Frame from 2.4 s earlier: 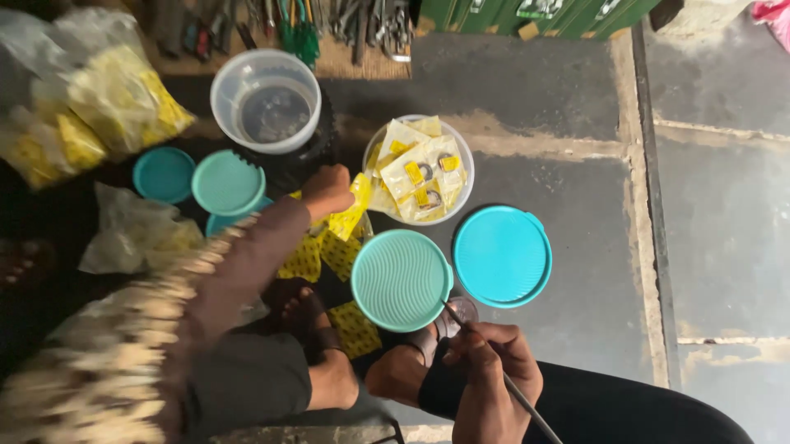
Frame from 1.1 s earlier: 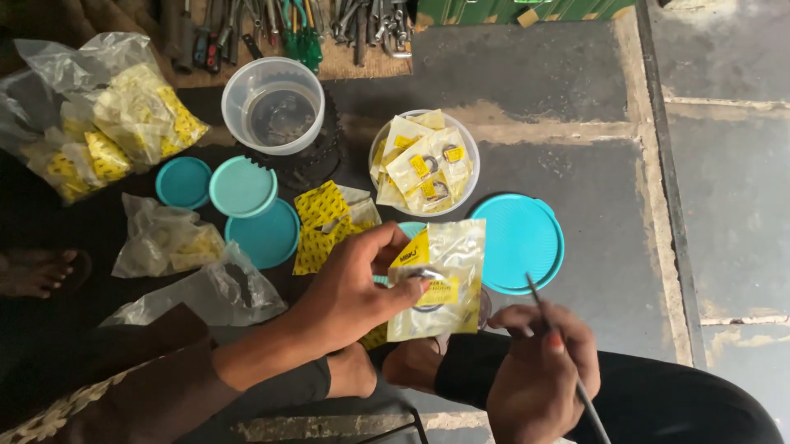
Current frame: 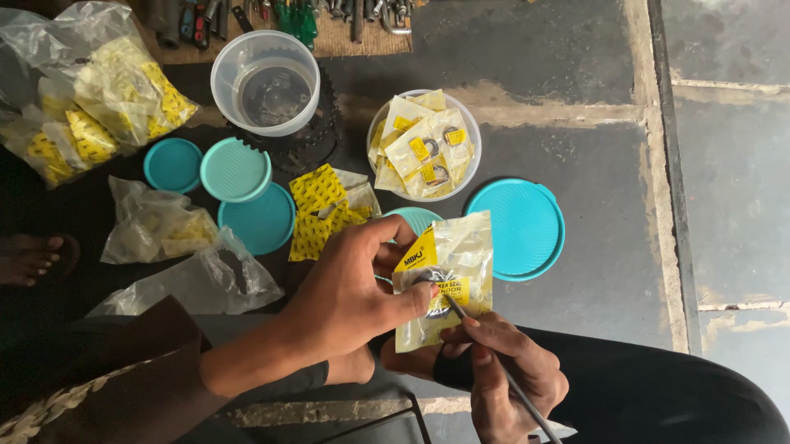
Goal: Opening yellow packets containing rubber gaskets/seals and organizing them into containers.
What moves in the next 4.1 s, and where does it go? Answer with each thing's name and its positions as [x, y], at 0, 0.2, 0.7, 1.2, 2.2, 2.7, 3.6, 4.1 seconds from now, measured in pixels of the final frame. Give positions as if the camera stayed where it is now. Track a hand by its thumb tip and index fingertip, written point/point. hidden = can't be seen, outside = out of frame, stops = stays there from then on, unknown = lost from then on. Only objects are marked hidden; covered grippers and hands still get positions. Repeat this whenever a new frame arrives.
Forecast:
thin metal rod: [506, 375] [508, 372] [512, 372] [497, 382] [515, 375] [480, 383] [521, 378] [501, 373]
yellow and white seal packet: [446, 279] [444, 281] [441, 286] [438, 287] [436, 289] [437, 292] [437, 294] [436, 269]
left hand: [433, 293]/[428, 266] [434, 295]/[428, 271] [439, 290]/[435, 264] [441, 291]/[431, 262] [443, 291]/[433, 265] [444, 295]/[431, 270] [443, 292]/[433, 270] [437, 290]/[435, 250]
right hand: [482, 338]/[471, 321] [482, 335]/[468, 319] [490, 346]/[475, 327] [478, 340]/[466, 325] [503, 356]/[485, 334] [472, 350]/[463, 338] [501, 353]/[483, 335] [481, 345]/[479, 327]

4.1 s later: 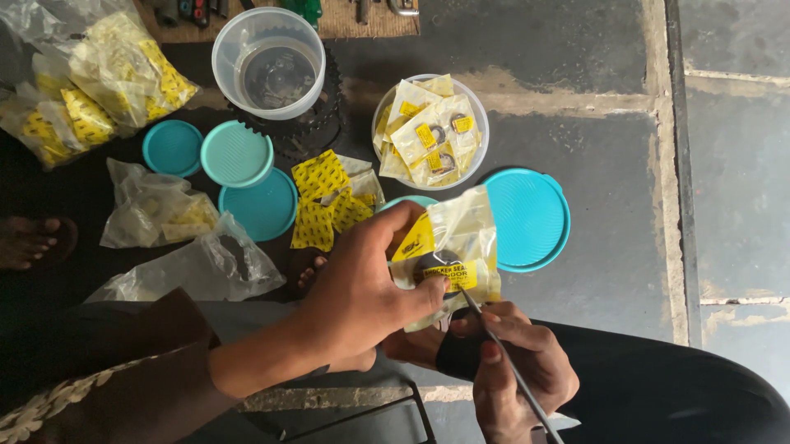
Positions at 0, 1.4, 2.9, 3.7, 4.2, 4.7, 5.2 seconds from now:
thin metal rod: [511, 366] [517, 368] [524, 366] [542, 363] [523, 369] [526, 369] [549, 361]
left hand: [448, 282]/[446, 241] [444, 278]/[449, 261] [445, 283]/[448, 259] [441, 286]/[441, 268] [439, 280]/[440, 258] [436, 281]/[442, 262] [440, 275]/[442, 249]
right hand: [491, 338]/[488, 320] [498, 335]/[486, 318] [492, 330]/[478, 314] [494, 323]/[477, 308] [487, 319]/[474, 313] [484, 318]/[467, 313] [514, 321]/[493, 303]

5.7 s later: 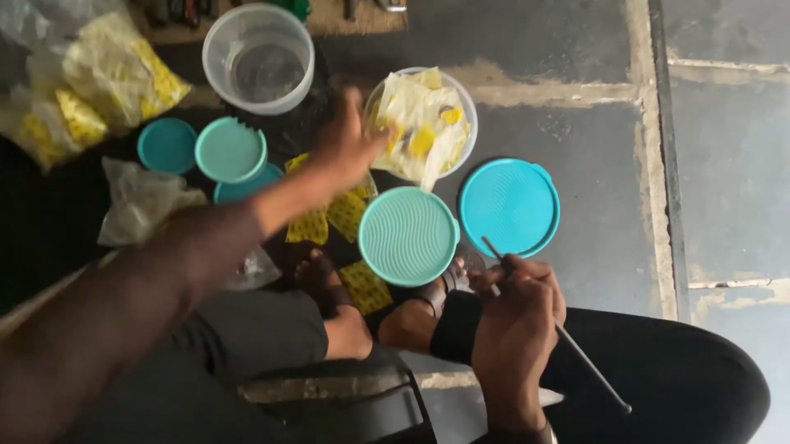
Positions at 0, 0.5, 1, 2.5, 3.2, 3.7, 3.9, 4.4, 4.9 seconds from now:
thin metal rod: [558, 327] [563, 326] [558, 327] [524, 310] [486, 275] [504, 293] [510, 298] [529, 314] [528, 309]
yellow and white seal packet: [417, 127] [462, 118] stops
yellow and white seal packet: [346, 215] [358, 212] [352, 177] [424, 268] [423, 263] [431, 270] [433, 272] [433, 260] [482, 221]
left hand: [395, 134]/[372, 103] [349, 206]/[368, 186] [349, 153]/[349, 153] [390, 233]/[424, 235] [382, 240]/[409, 246] [391, 238]/[422, 244] [396, 234]/[425, 241] [433, 209]/[442, 196] [455, 214]/[450, 195]
right hand: [528, 281]/[515, 270] [529, 280]/[514, 265] [526, 268]/[511, 245] [465, 257]/[456, 248] [454, 255]/[450, 245] [461, 252]/[453, 244] [463, 255]/[459, 246] [468, 256]/[462, 247] [482, 253]/[489, 232]

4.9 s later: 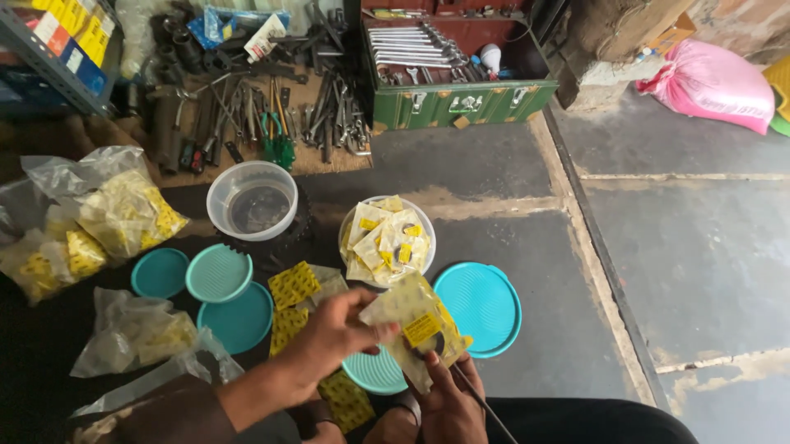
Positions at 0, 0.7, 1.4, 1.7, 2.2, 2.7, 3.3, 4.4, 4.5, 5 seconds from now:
thin metal rod: [485, 407] [478, 399] [470, 413] [472, 422] [461, 425] [455, 418] [455, 418] [451, 427] stops
yellow and white seal packet: [417, 329] [407, 351] [392, 328] [393, 334] [396, 335] [391, 337] [388, 336] [383, 343] stops
left hand: [395, 327]/[392, 311] [399, 342]/[407, 332] [392, 341]/[396, 333] [390, 342]/[394, 335] [392, 346]/[395, 336] [389, 346]/[392, 336] [385, 345]/[389, 332] [382, 351]/[386, 344] stops
right hand: [433, 359]/[438, 339] [435, 366]/[443, 359] [446, 378]/[440, 364] [434, 377]/[431, 366] [428, 383]/[428, 372] [423, 382]/[424, 370] [423, 381]/[423, 369] [414, 384]/[412, 377] stops

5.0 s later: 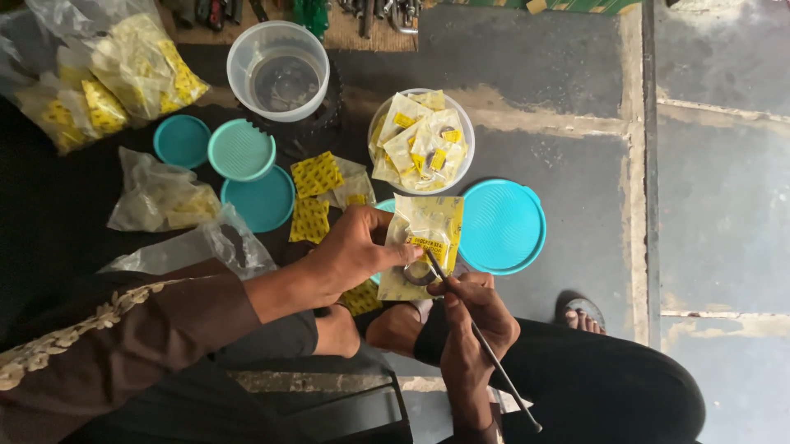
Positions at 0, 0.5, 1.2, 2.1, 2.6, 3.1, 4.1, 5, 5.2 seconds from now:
yellow and white seal packet: [421, 247] [419, 249] [421, 247] [425, 249] [424, 249] [426, 263] [430, 255] [427, 257] [426, 262]
right hand: [447, 293]/[446, 284] [447, 293]/[444, 281] [457, 295]/[452, 289] [455, 297]/[452, 289] [450, 297]/[450, 289] [459, 304]/[455, 297] [454, 303]/[452, 294] stops

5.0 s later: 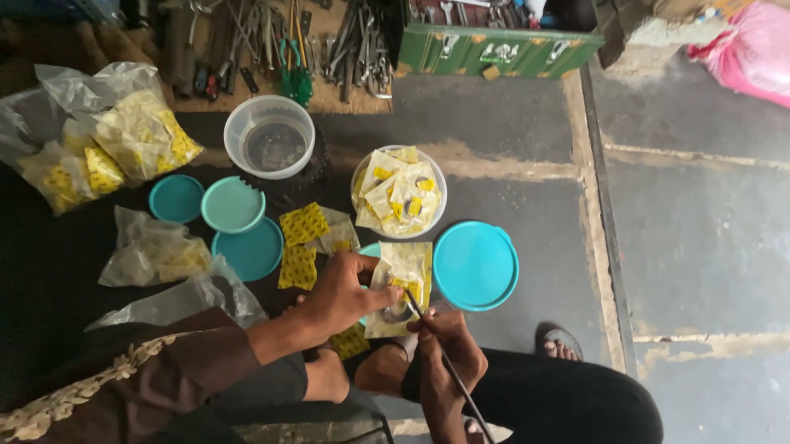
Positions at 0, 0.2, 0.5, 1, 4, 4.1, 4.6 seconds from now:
thin metal rod: [452, 371] [453, 369] [464, 368] [461, 368] [416, 406] [419, 413] [470, 410]
yellow and white seal packet: [400, 287] [399, 292] [408, 288] [406, 288] [363, 191] [370, 189] [400, 207]
left hand: [399, 294]/[399, 288] [399, 297]/[400, 287] [408, 296]/[407, 285] [405, 294]/[404, 285] [360, 175]/[361, 170] [363, 176]/[364, 168] [372, 201]/[370, 197]
right hand: [427, 335]/[423, 328] [427, 332]/[423, 324] [440, 335]/[436, 327] [434, 332]/[432, 325] [440, 422]/[430, 416] [437, 424]/[430, 419] [448, 380]/[433, 367]

